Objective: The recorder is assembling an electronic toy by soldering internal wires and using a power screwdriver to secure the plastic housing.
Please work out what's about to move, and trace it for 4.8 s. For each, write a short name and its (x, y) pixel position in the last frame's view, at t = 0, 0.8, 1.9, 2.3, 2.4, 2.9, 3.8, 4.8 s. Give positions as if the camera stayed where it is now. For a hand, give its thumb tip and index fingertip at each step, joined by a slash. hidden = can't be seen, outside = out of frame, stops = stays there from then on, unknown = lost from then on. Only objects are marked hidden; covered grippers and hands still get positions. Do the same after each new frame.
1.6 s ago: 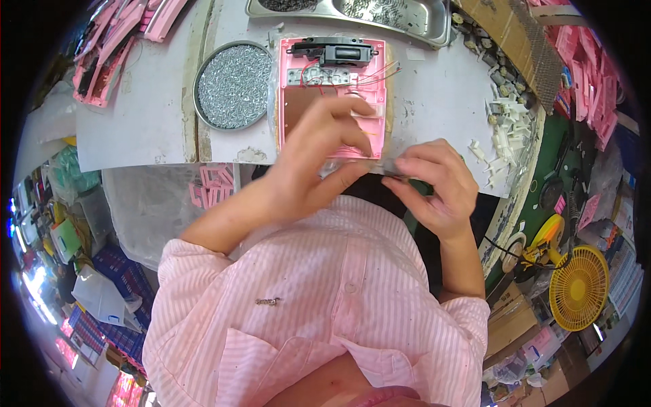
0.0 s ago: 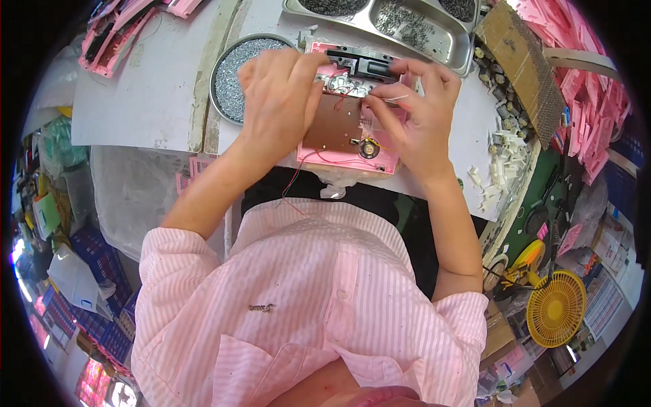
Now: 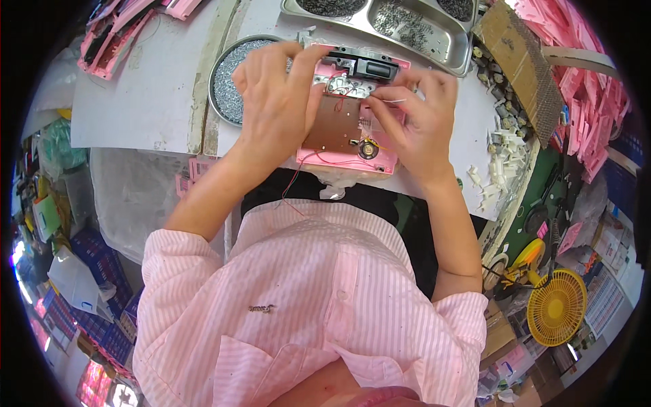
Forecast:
black soldering iron: hidden hidden (449, 180) (445, 176) (444, 175) (444, 177) (437, 175) (453, 172)
left hand: (321, 77)/(335, 49) (355, 109)/(355, 110) (378, 103)/(377, 95) stops
right hand: (373, 104)/(380, 96) (484, 175)/(493, 173) (435, 174)/(454, 163) (429, 168)/(447, 155) (428, 167)/(446, 154) (429, 169)/(447, 156) (422, 167)/(440, 157) (438, 164)/(458, 153)

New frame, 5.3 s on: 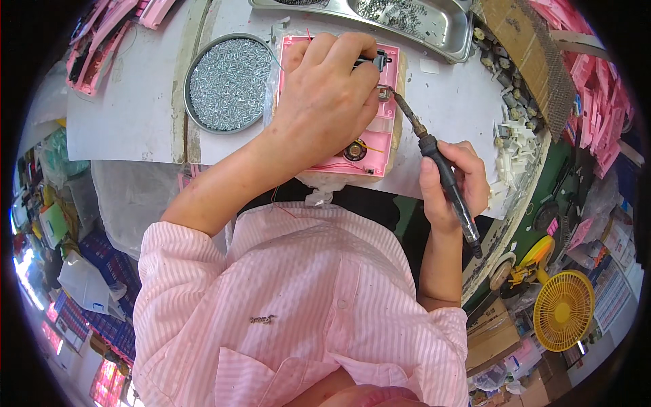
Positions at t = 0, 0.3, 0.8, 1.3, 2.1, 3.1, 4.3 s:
black soldering iron: (440, 168) (429, 168) (442, 177) (467, 157) (410, 69) (413, 73) (430, 148)
left hand: (373, 91)/(369, 83) (374, 92)/(367, 82) (375, 92)/(369, 80) (321, 74)/(314, 70) (347, 82)/(349, 83) (348, 82)/(351, 91) (336, 78)/(328, 71)
right hand: (421, 156)/(443, 145) (413, 157)/(432, 147) (424, 166)/(447, 157) (456, 156)/(479, 141) (365, 72)/(386, 22) (365, 76)/(395, 29) (405, 145)/(418, 121)

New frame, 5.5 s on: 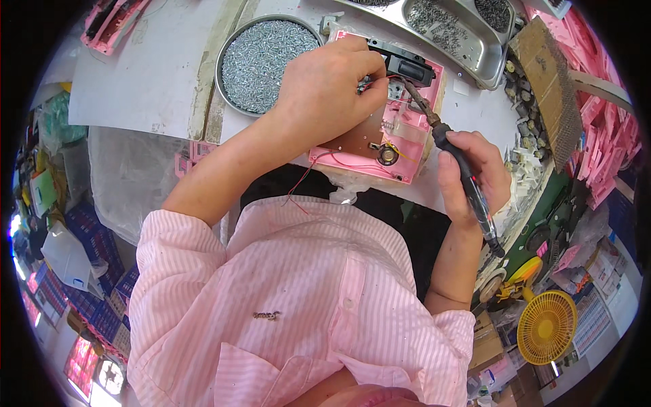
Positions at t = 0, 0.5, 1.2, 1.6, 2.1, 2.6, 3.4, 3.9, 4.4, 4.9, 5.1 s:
black soldering iron: (460, 161) (468, 164) (460, 152) (460, 152) (473, 170) (486, 177) (451, 143) (452, 136) (413, 141) (475, 205) (461, 224)
thin red and black wires: (393, 76) (393, 76) (387, 77) (386, 76) (388, 75) (388, 75) (376, 73) stops
thin yellow speaker wires: (398, 153) (398, 153) (398, 153) (398, 153) (398, 153) (398, 153) (405, 138) (408, 138) (392, 134) (393, 141) (394, 143)
left hand: (381, 82)/(376, 77) (381, 82)/(372, 75) (383, 82)/(375, 74) (384, 80)/(374, 74) (384, 81)/(373, 74) (384, 81)/(373, 72) (395, 141)/(393, 137) (400, 141)/(394, 136) (376, 130)/(380, 121) (389, 145)/(392, 136) (388, 146)/(388, 138)
right hand: (439, 152)/(453, 136) (450, 158)/(465, 140) (441, 143)/(450, 125) (441, 145)/(450, 125) (459, 168)/(472, 149) (479, 175)/(493, 158) (421, 156)/(450, 124) (415, 141)/(452, 106) (385, 158)/(410, 124) (452, 198)/(474, 181) (450, 214)/(459, 200)

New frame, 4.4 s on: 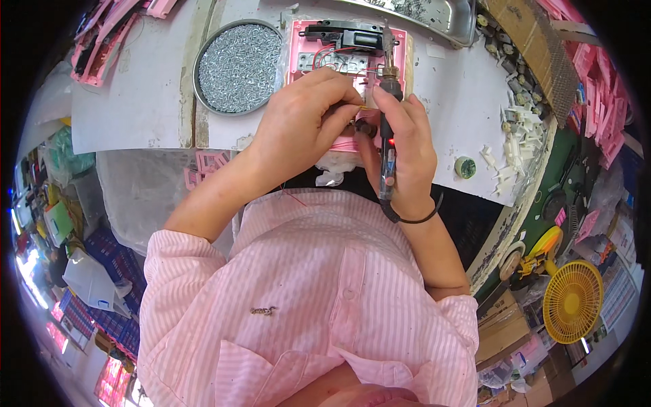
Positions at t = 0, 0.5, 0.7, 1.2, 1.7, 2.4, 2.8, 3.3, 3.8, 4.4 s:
black soldering iron: (389, 110) (467, 167) (456, 190) (447, 183) (451, 182) (451, 187) (453, 183) (521, 210) (565, 266) hidden
thin yellow speaker wires: (365, 107) (368, 114) (369, 117) (372, 123) hidden hidden hidden hidden hidden (370, 116)
left hand: (350, 107)/(351, 98) (366, 119)/(366, 110) (365, 121)/(364, 113) (362, 125)/(367, 113) (361, 125)/(368, 114) (357, 134)/(370, 121) (357, 137)/(372, 122) (350, 130)/(356, 122) (351, 120)/(363, 109) (345, 145)/(358, 123)
right hand: (367, 134)/(377, 92) (441, 163)/(462, 142) (442, 181)/(449, 164) (427, 175)/(431, 157) (437, 172)/(440, 156) (433, 177)/(437, 160) (433, 171)/(436, 154) (521, 208)/(530, 199) (570, 250)/(572, 252) (390, 160)/(400, 135)

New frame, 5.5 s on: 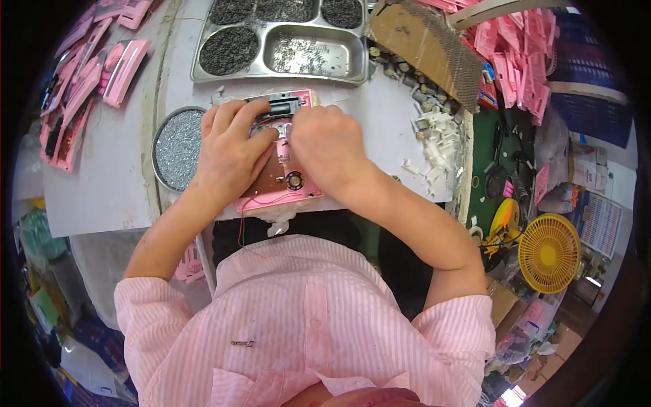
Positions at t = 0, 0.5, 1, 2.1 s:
left hand: (270, 147)/(272, 132) (253, 208)/(292, 149) (249, 190)/(286, 148) (273, 169)/(278, 89)
right hand: (303, 137)/(310, 131) outside outside (548, 120)/(565, 118)

